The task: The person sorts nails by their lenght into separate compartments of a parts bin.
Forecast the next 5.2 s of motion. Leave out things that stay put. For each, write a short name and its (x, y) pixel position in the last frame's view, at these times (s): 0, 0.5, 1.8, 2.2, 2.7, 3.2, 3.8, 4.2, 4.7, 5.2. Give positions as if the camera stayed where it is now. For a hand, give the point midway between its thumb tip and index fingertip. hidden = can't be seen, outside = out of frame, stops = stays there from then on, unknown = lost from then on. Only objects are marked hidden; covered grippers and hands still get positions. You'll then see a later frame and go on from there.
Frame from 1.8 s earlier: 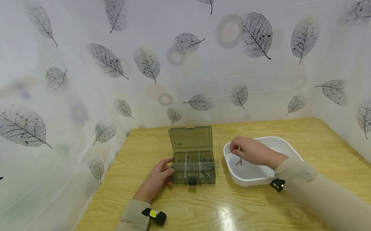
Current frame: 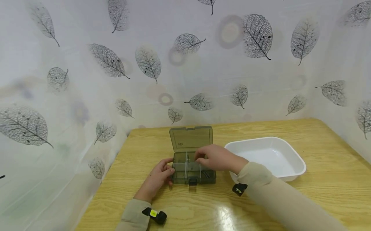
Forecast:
small metal nail: hidden hidden hidden hidden (228, 154) (207, 152) (190, 152) (179, 153) hidden hidden
right hand: (195, 161) (208, 156) (240, 166) (239, 162) (229, 154) (208, 153) (185, 154) (179, 153) (184, 154) (200, 152)

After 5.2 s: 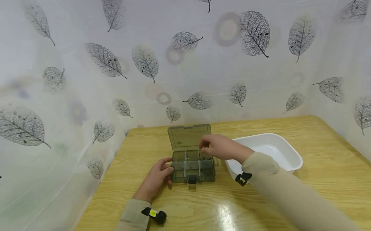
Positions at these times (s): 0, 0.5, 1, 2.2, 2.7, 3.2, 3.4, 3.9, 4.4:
small metal nail: (241, 164) (241, 164) hidden (237, 164) (230, 157) (206, 155) (197, 158) hidden hidden
left hand: (173, 164) (173, 163) (172, 164) (173, 164) (172, 163) (173, 164) (173, 164) (173, 164) (170, 155)
right hand: (199, 151) (227, 154) (239, 162) (239, 165) (228, 157) (205, 156) (196, 159) (192, 162) (208, 144)

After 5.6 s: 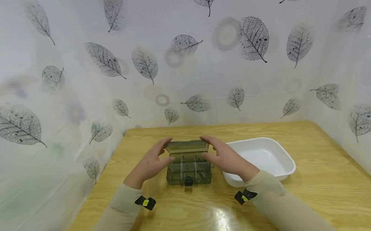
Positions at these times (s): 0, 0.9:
translucent gray parts bin lid: (187, 146) (187, 167)
right hand: (200, 145) (188, 174)

